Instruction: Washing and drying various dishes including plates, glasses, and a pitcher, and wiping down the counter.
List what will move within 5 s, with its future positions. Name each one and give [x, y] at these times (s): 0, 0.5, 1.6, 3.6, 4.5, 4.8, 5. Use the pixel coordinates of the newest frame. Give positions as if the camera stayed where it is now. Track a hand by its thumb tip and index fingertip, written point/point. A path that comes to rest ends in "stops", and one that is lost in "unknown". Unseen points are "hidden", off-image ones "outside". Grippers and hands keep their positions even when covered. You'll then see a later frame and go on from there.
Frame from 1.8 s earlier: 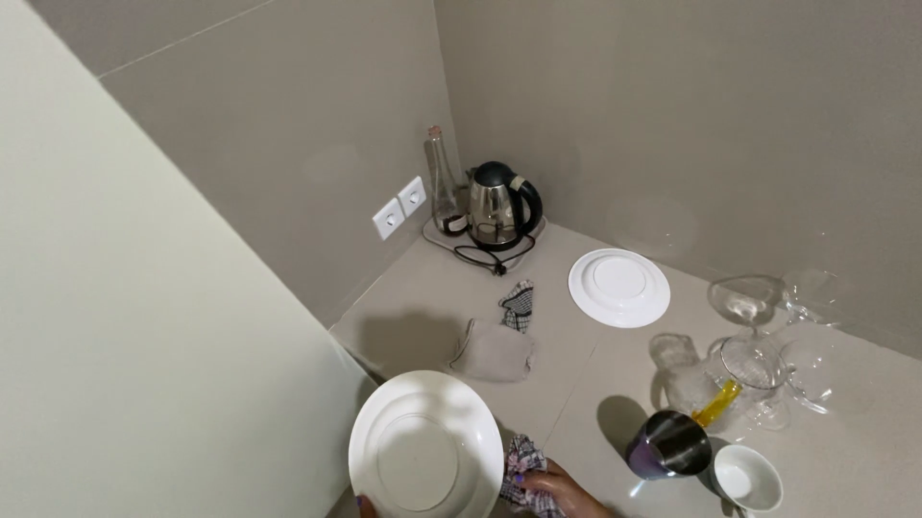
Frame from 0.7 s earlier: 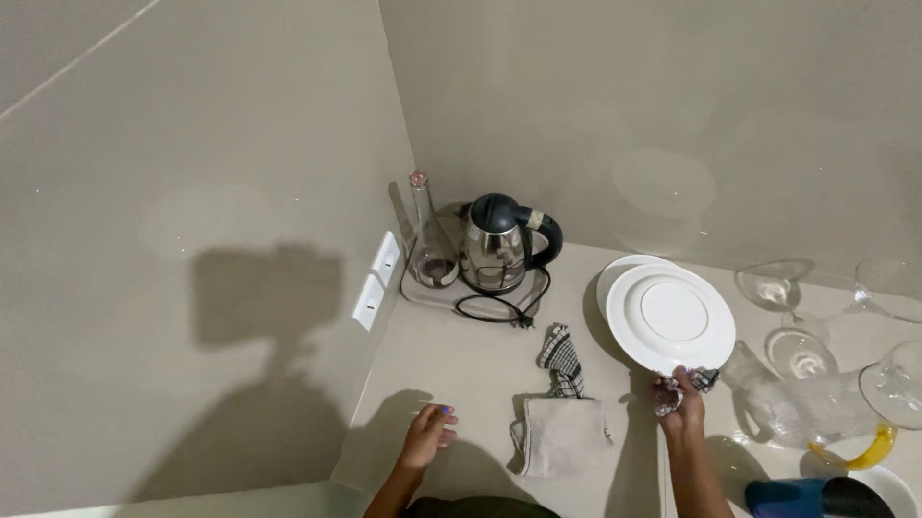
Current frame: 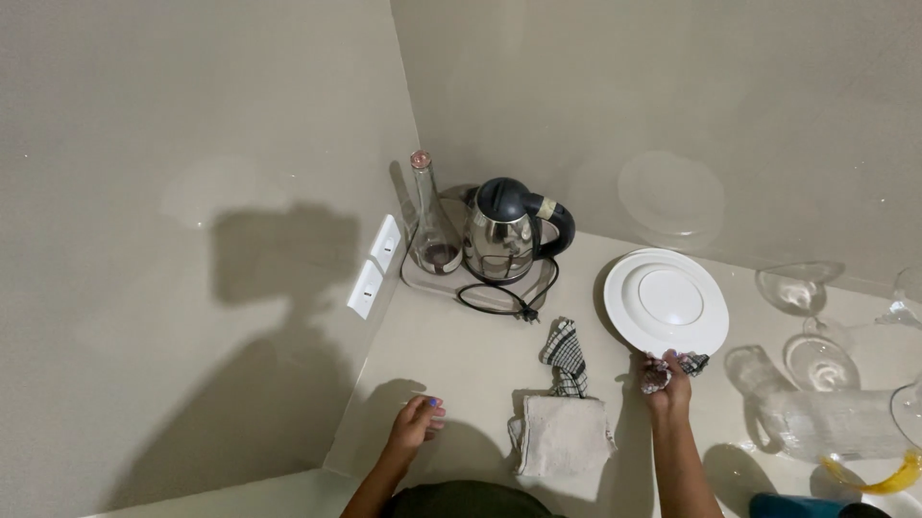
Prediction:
white plate: [667, 302] [661, 310] [685, 333] stops
checkered dish cloth: [671, 371] [664, 374] [674, 391] outside outside outside outside
iridescent blue metal tumbler: [814, 508] [814, 508] [814, 508] outside outside outside outside
left hand: [431, 400]/[439, 404] [431, 402]/[439, 407] [443, 405]/[453, 409] outside/[646, 495] outside outside outside
right hand: [669, 350]/[667, 348] [663, 359]/[659, 357] [674, 378]/[678, 376] outside outside outside outside

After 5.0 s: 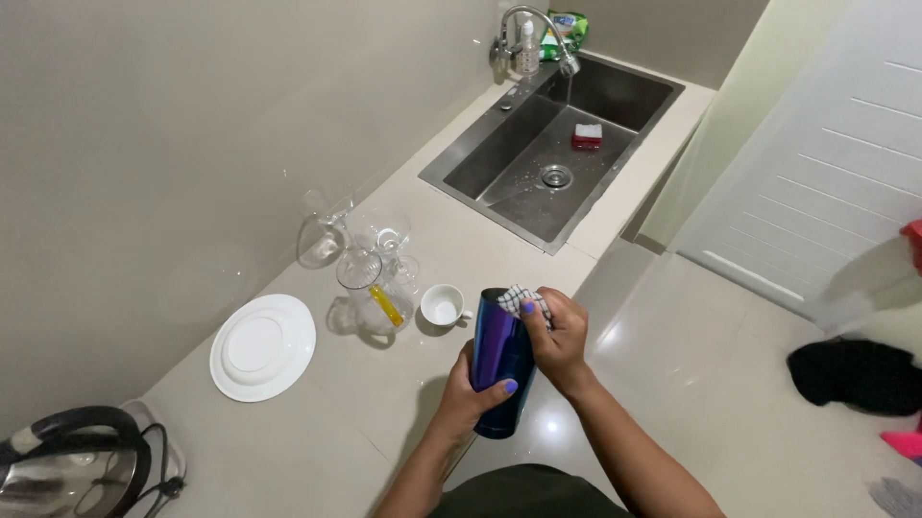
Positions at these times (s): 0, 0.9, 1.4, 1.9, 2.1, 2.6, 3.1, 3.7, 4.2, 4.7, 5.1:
checkered dish cloth: [521, 302] [513, 459] [514, 426] hidden hidden hidden hidden [374, 423] [286, 517] [411, 456] [359, 438]
iridescent blue metal tumbler: [503, 361] [479, 409] [407, 453] [358, 517] outside [343, 512] [358, 499] [360, 512] [335, 497] [302, 489] [296, 500]
left hand: [509, 385]/[497, 341] [486, 443]/[421, 385] [404, 483]/[337, 443] outside/[308, 493] outside/[312, 492] [268, 497]/[290, 463] [281, 464]/[310, 457] outside/[363, 457] [302, 475]/[338, 441] [295, 517]/[285, 454] outside/[278, 466]
right hand: [525, 303]/[533, 323] [478, 397]/[464, 401] [518, 410]/[480, 397] outside outside outside outside [349, 463]/[357, 454] outside/[281, 508] [411, 462]/[401, 463] [360, 441]/[330, 469]

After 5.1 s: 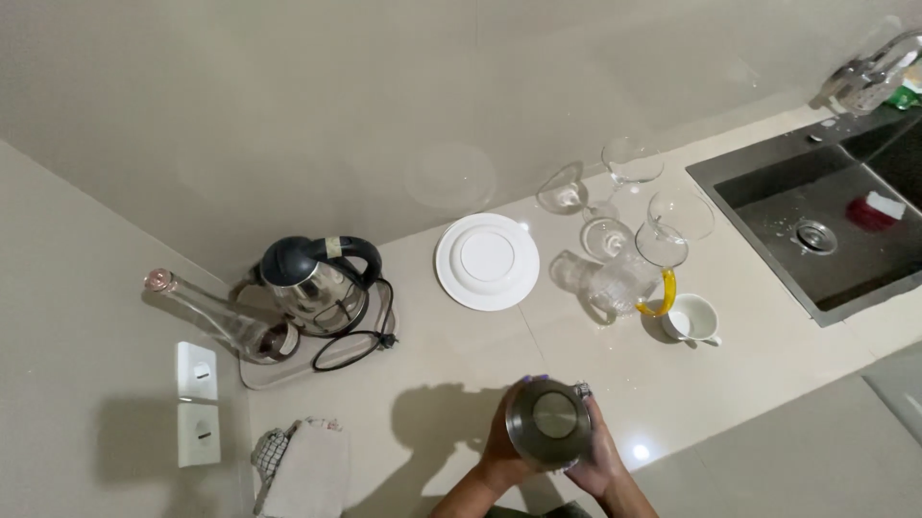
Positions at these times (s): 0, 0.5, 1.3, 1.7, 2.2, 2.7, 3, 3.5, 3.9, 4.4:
checkered dish cloth: [583, 391] [542, 352] [557, 391] [549, 390] [551, 380] [561, 373] [622, 364] [693, 300] [686, 307] [595, 378]
iridescent blue metal tumbler: [547, 422] [519, 431] [421, 254] [409, 230] [404, 230] [402, 236] [397, 239] [402, 238] stops
white mug: [690, 318] [690, 318] [690, 318] [690, 318] [690, 318] [690, 318] [690, 318] [690, 318] [690, 307] [592, 384]
left hand: [566, 458]/[534, 382] [500, 404]/[517, 415] [443, 261]/[400, 242] [431, 236]/[386, 221] [426, 234]/[380, 223] [428, 234]/[381, 225] [419, 240]/[371, 230] [430, 244]/[376, 243] [494, 351]/[490, 339] [566, 382]/[567, 363]
right hand: [583, 395]/[545, 404] [552, 366]/[544, 376] [567, 392]/[563, 400] [559, 394]/[554, 397] [557, 384]/[554, 391] [569, 377]/[564, 382] [628, 375]/[625, 371] [674, 321]/[688, 317] [666, 323]/[672, 327] [573, 409]/[582, 407]

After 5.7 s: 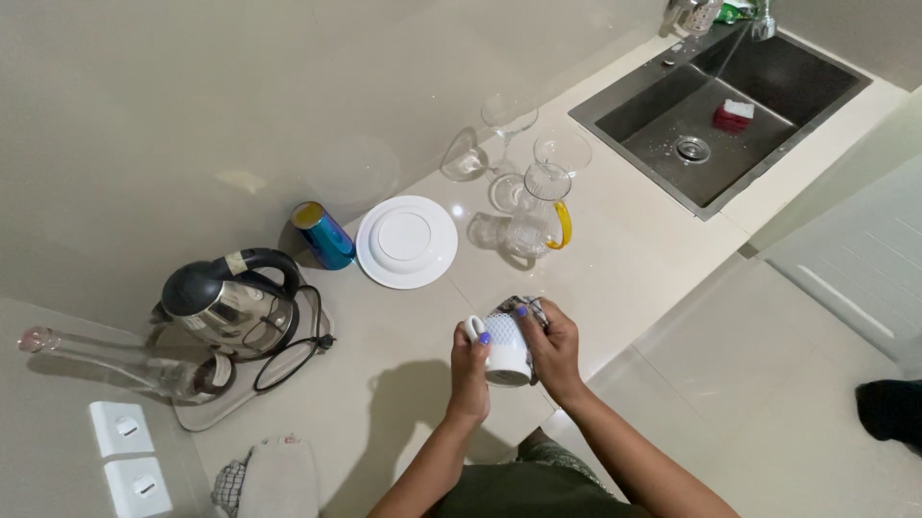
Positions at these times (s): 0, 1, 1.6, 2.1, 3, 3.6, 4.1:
checkered dish cloth: [521, 311] [527, 411] [489, 330] [477, 343] stops
white mug: [504, 350] [494, 367] [441, 369] [443, 375] [419, 358] [336, 288] [341, 287]
left hand: [489, 339]/[485, 325] [504, 391]/[472, 368] [420, 361]/[426, 361] [417, 360]/[449, 364] [404, 383]/[403, 384] [347, 311]/[345, 310] [351, 309]/[346, 308]
right hand: [518, 316]/[512, 321] [519, 355]/[495, 363] [495, 354]/[495, 339] [449, 404]/[436, 349] [450, 391]/[436, 334] [494, 351]/[484, 317] [558, 299]/[565, 279]

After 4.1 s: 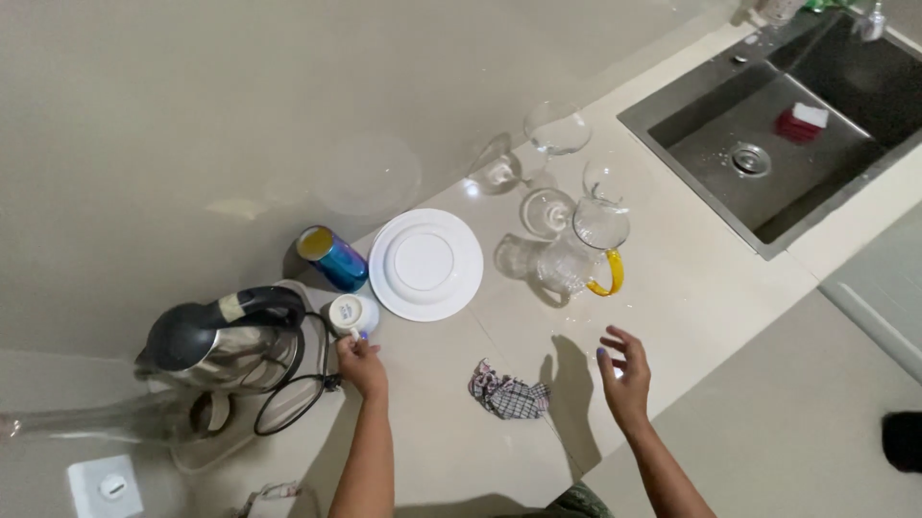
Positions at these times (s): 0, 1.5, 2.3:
checkered dish cloth: [509, 393] [509, 393] [559, 351]
glass pitcher with yellow handle: [582, 252] [468, 396] [452, 414]
left hand: [362, 338]/[357, 337] [481, 420]/[431, 350] [402, 391]/[422, 374]
right hand: [597, 352]/[606, 329] [519, 400]/[525, 406] [558, 355]/[551, 353]

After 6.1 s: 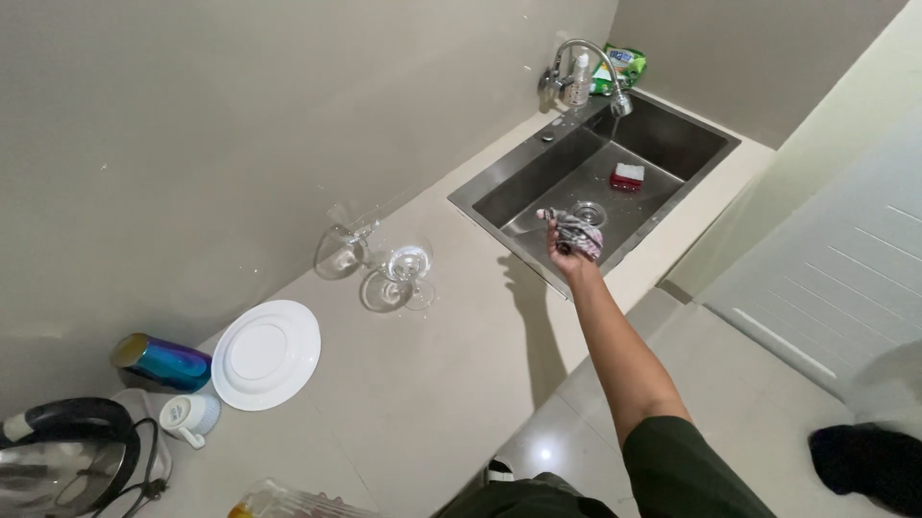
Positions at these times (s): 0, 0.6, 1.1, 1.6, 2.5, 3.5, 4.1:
checkered dish cloth: [573, 233] [585, 288] [593, 211] [580, 304] [475, 280] [384, 368] [346, 392]
glass pitcher with yellow handle: hidden hidden [467, 450] [534, 337] [478, 399] [337, 380] [340, 390]
right hand: [569, 219]/[556, 211] [580, 254]/[578, 274] [590, 179]/[585, 188] [581, 311]/[558, 300] [481, 278]/[464, 274] [387, 353]/[365, 355] [381, 396]/[334, 373]

